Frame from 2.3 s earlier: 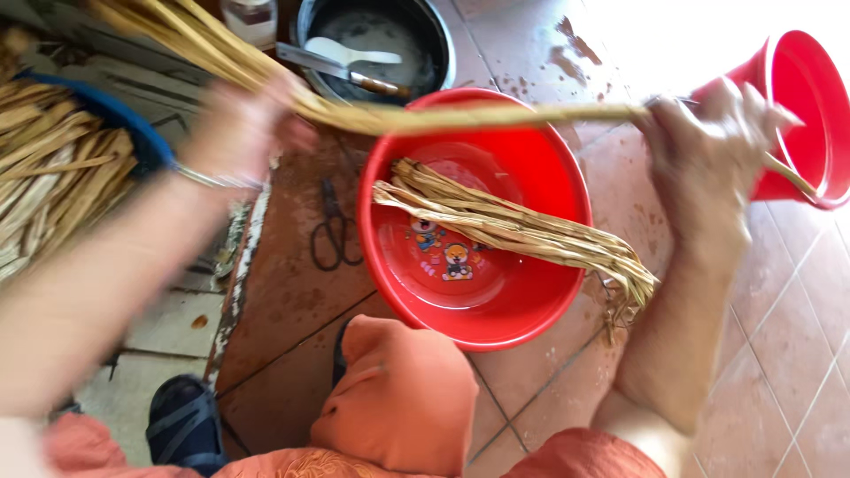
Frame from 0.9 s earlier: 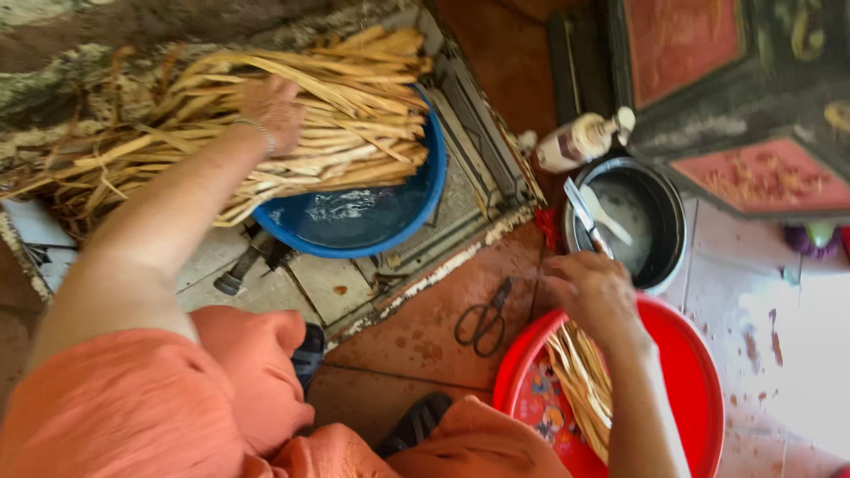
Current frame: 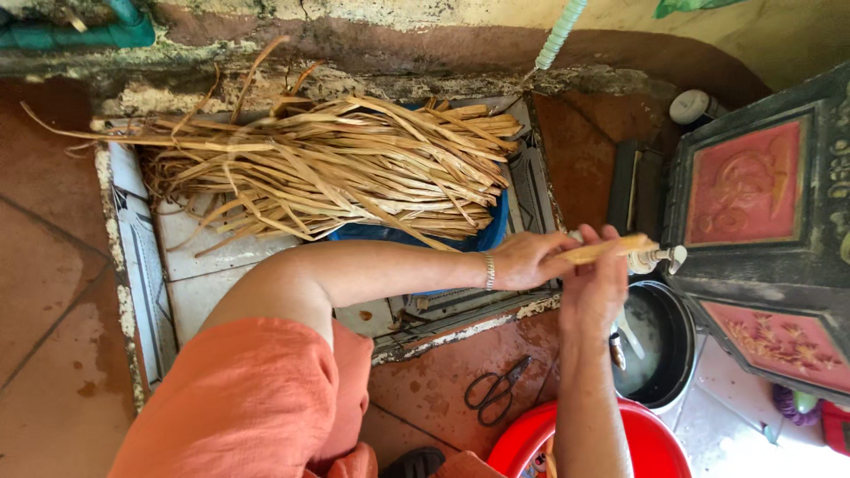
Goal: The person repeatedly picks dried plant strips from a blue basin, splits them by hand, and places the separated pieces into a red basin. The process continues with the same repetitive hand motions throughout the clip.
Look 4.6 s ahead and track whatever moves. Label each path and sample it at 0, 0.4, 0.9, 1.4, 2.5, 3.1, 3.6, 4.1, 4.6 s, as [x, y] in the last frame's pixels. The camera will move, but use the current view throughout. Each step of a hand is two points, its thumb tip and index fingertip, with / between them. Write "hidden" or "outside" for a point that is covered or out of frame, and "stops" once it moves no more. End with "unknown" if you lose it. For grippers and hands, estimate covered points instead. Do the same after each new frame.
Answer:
bunch of dried plant strips: [584, 252] [594, 288] [635, 338] [626, 389] [548, 390] [540, 373] [513, 292] [426, 254] [442, 297]
left hand: [576, 261]/[579, 245] [588, 296]/[576, 310] [639, 351]/[612, 372] [626, 412]/[602, 418] [444, 357]/[423, 354] [390, 311]/[374, 305] [356, 246]/[357, 239] [388, 166]/[411, 139] [457, 198]/[450, 199]
right hand: [621, 246]/[608, 228] [608, 296]/[587, 272] [665, 335]/[635, 321] [718, 372]/[716, 371] [705, 476]/[711, 460] outside/[790, 476] [718, 343]/[697, 321] [435, 259]/[432, 253] [503, 244]/[492, 250]

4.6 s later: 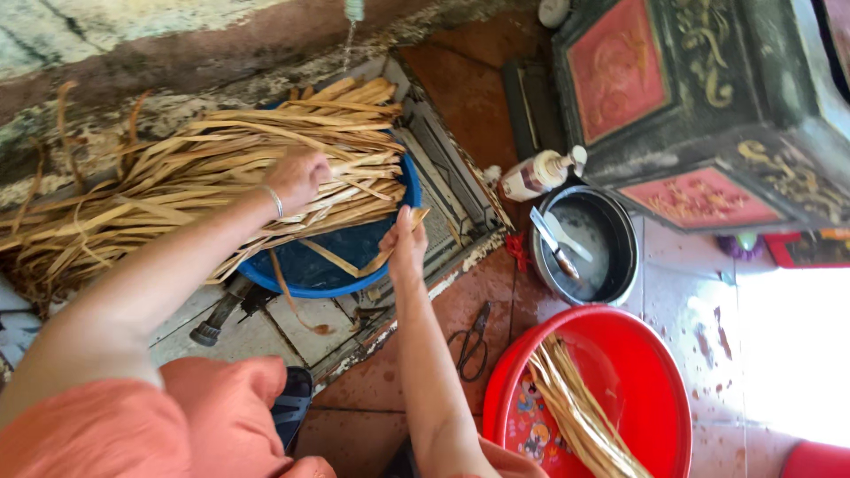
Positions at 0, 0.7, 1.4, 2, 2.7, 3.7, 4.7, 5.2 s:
bunch of dried plant strips: [365, 270] [409, 292] [404, 298] [444, 289] [478, 319] [474, 250] [408, 267] [421, 290]
left hand: [337, 167]/[333, 171] [442, 261]/[443, 248] [450, 255]/[439, 272] [448, 291]/[438, 312] [411, 335]/[397, 345] [303, 198]/[301, 194] [386, 241]/[385, 238] [451, 256]/[441, 267]
right hand: [402, 196]/[397, 205] [439, 243]/[445, 243] [452, 246]/[430, 239] [487, 257]/[477, 257] [606, 302]/[604, 294] [595, 223]/[576, 210] [440, 219]/[438, 217] [456, 239]/[435, 231]

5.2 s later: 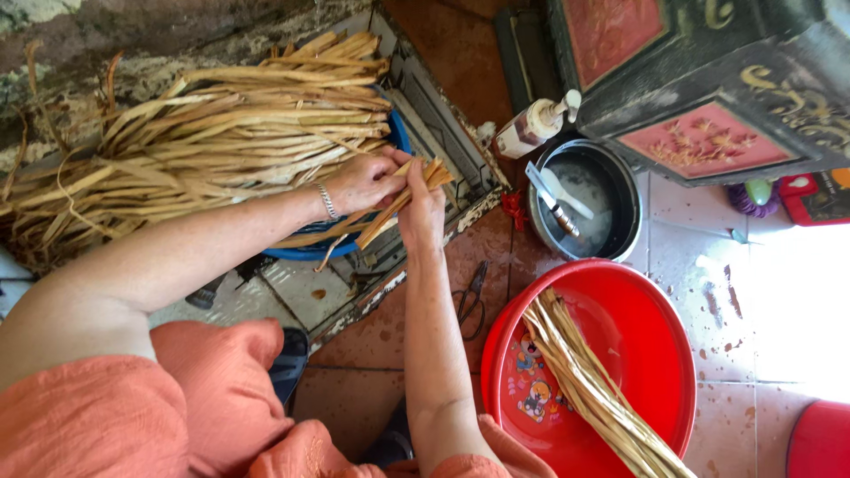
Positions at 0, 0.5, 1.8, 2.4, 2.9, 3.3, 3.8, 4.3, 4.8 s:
bunch of dried plant strips: [385, 215] [409, 224] [471, 234] [470, 176] [361, 182] [375, 191] [395, 210] stops
left hand: [413, 176]/[405, 190] [431, 198]/[415, 213] [362, 236]/[345, 250] [284, 139]/[293, 138] [275, 62]/[275, 44] [351, 151]/[344, 143] [400, 164]/[400, 169] [436, 176]/[436, 184] [425, 174]/[420, 196]
right hand: [419, 160]/[398, 153] [464, 171]/[452, 171] [635, 234]/[625, 220] [571, 146]/[551, 142] [389, 149]/[387, 146] [414, 145]/[399, 141] [413, 166]/[415, 160] [437, 167]/[423, 166] [436, 163]/[418, 159]

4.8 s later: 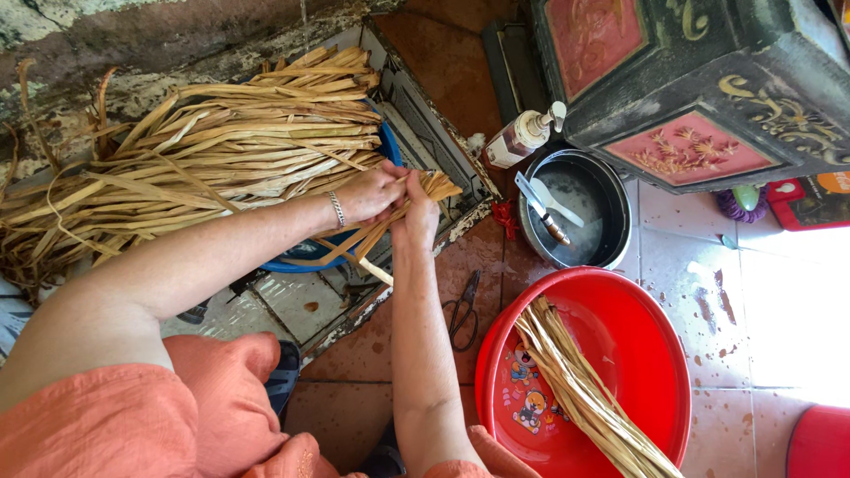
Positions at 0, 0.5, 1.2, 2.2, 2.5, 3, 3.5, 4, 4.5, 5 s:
bunch of dried plant strips: [381, 223] [422, 200] [433, 220] [456, 245] [484, 215] [546, 156] [363, 193] [293, 206] [321, 196] [427, 146]
left hand: [407, 182]/[402, 205] [420, 203]/[412, 225] [430, 236]/[418, 258] [345, 269]/[327, 285] [291, 249]/[298, 211] [417, 212]/[431, 163] [305, 202]/[285, 198] [296, 199]/[281, 195] [284, 216]/[270, 207] [415, 184]/[410, 141]
right hand: [418, 172]/[401, 169] [452, 172]/[439, 172] [499, 193]/[492, 189] [613, 229]/[607, 222] [639, 193]/[627, 187] [753, 75]/[708, 69] [392, 134]/[391, 133] [298, 187]/[301, 197] [345, 147]/[337, 143] [459, 86]/[445, 91]

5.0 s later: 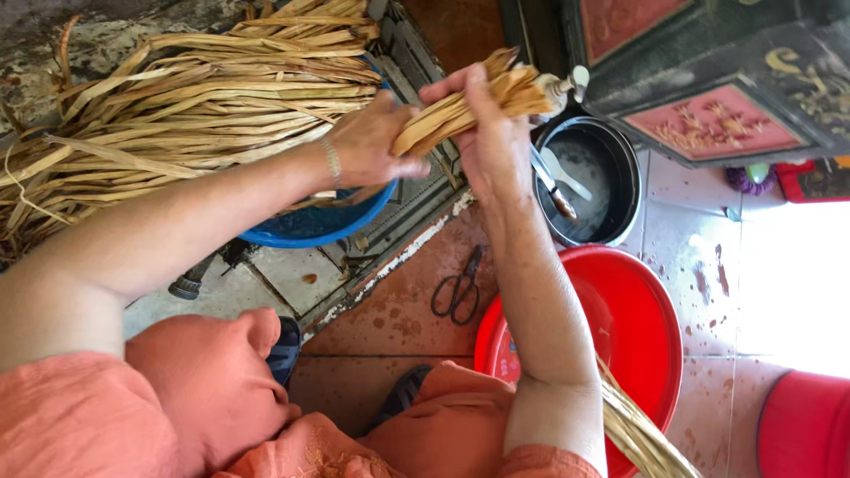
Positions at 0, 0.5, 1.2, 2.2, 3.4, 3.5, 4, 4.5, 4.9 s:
bunch of dried plant strips: [432, 126] [463, 131] [583, 225] [605, 395] hidden hidden hidden hidden hidden
single dried plant strip: hidden hidden hidden hidden [422, 173] [431, 191] [479, 181] [494, 226] [474, 236]
left hand: [420, 173]/[415, 124] [533, 120]/[514, 106] [487, 146]/[488, 151] [365, 168]/[361, 159] [392, 180]/[389, 176] [406, 200]/[402, 197] [500, 182]/[493, 185] [581, 175]/[562, 197] [557, 181]/[548, 201]
right hand: [475, 72]/[458, 76] [433, 204]/[433, 180] [736, 350]/[741, 345] [693, 366]/[694, 366] [501, 149]/[483, 141] [523, 146]/[506, 134] [516, 167]/[494, 147] [615, 169]/[558, 146] [581, 146]/[548, 152]

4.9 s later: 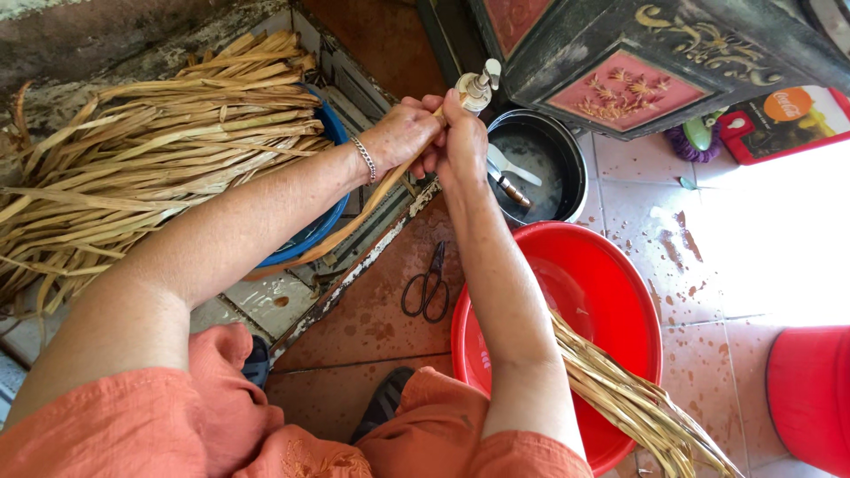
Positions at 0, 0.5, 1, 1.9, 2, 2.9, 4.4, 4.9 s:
single dried plant strip: [379, 193] [397, 155] [364, 139] [348, 156] [351, 163] [375, 182] [375, 144] [385, 163]
left hand: [442, 125]/[440, 147] [395, 167]/[395, 173] [327, 129]/[346, 111] [332, 150]/[329, 142] [335, 151]/[326, 155] [378, 194]/[382, 166] [386, 140]/[381, 174] [382, 175]/[381, 201]
right hand: [456, 88]/[430, 100] [463, 94]/[445, 97] [405, 165]/[400, 147] [378, 180]/[385, 182] [383, 180]/[387, 185] [380, 173]/[386, 174] [412, 88]/[391, 95] [446, 63]/[433, 66]

